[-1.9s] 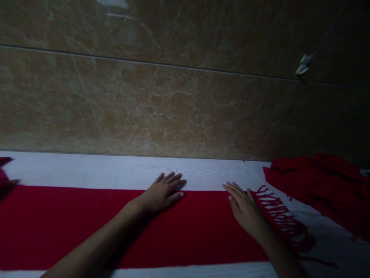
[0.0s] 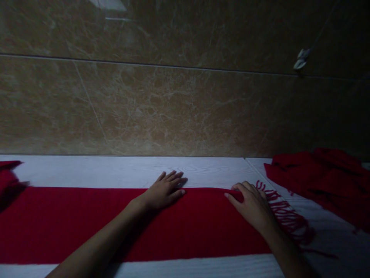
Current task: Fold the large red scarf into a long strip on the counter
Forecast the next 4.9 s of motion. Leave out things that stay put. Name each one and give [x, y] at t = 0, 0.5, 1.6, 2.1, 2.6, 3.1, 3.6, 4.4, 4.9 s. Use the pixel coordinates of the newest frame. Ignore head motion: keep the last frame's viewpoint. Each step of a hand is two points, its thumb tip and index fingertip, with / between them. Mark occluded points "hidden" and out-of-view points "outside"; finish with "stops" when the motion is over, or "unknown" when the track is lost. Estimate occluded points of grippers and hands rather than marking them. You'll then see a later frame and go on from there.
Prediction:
long red fringed scarf: [116, 225] [111, 227] [101, 235] [115, 207] [110, 207] [120, 207] [120, 208] [156, 212] [156, 212]
left hand: [184, 192]/[187, 180] [186, 192]/[187, 179] [83, 181]/[91, 173] [88, 175]/[96, 169] [102, 172]/[103, 176] [123, 182]/[127, 171] [119, 176]/[123, 167] [115, 174]/[115, 172] [116, 175]/[115, 173]
right hand: [229, 193]/[233, 194] [237, 189]/[239, 192] [231, 175]/[235, 188] [233, 169]/[238, 180] [233, 172]/[237, 178] [230, 181]/[229, 171] [234, 176]/[232, 171] [235, 174]/[229, 173] [234, 175]/[229, 174]

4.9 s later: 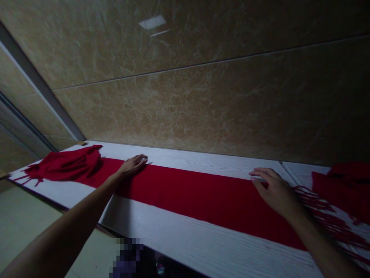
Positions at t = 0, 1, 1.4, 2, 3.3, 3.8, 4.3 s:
right hand: [253, 177]/[249, 176] [254, 178]/[251, 178] [255, 179]/[252, 179] [256, 179]/[252, 180] [257, 178]/[255, 179] stops

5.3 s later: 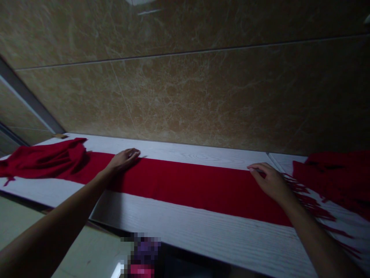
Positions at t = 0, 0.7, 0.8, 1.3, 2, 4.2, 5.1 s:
long red fringed scarf: [151, 179] [151, 179] [151, 179] [151, 179] [151, 179] [142, 176] [127, 199]
left hand: [139, 153]/[139, 154] [140, 154]/[139, 154] [140, 154]/[139, 154] [140, 155]/[139, 154] [131, 155]/[134, 154] unknown
right hand: [251, 169]/[247, 170] [251, 169]/[247, 168] [251, 169]/[247, 168] [251, 168]/[248, 168] [253, 167]/[246, 165] [262, 195]/[258, 181] [287, 193]/[284, 197]

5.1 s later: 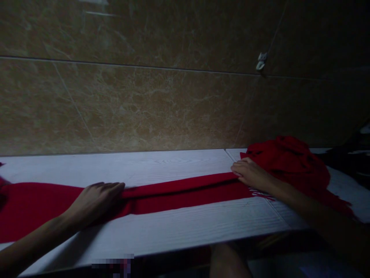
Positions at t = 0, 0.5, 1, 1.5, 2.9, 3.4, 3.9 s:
long red fringed scarf: [113, 205] [117, 205] [120, 200] [118, 196] hidden [82, 221] [87, 219]
left hand: [120, 196]/[121, 197] [121, 203]/[123, 200] [123, 174]/[121, 175] [118, 201]/[126, 184] unknown
right hand: [239, 176]/[238, 180] [249, 188]/[243, 193] [227, 163]/[230, 163] [217, 185]/[216, 173] unknown

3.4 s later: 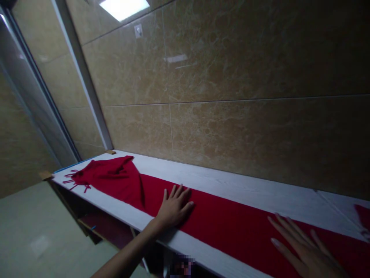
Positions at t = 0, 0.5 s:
left hand: [193, 203]/[189, 189] [213, 212]/[202, 216]
right hand: [280, 248]/[267, 235] [273, 240]/[267, 220]

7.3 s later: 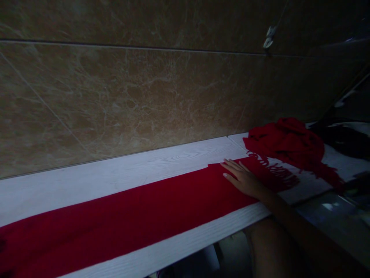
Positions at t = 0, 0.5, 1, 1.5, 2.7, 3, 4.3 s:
long red fringed scarf: [95, 230] [90, 233] [96, 232] [100, 226] [126, 222] stops
right hand: [225, 175]/[220, 165] [224, 175]/[219, 164] [224, 175]/[218, 165] [224, 175]/[219, 164] [229, 170]/[220, 162] [234, 175]/[224, 166] [243, 184]/[232, 174]

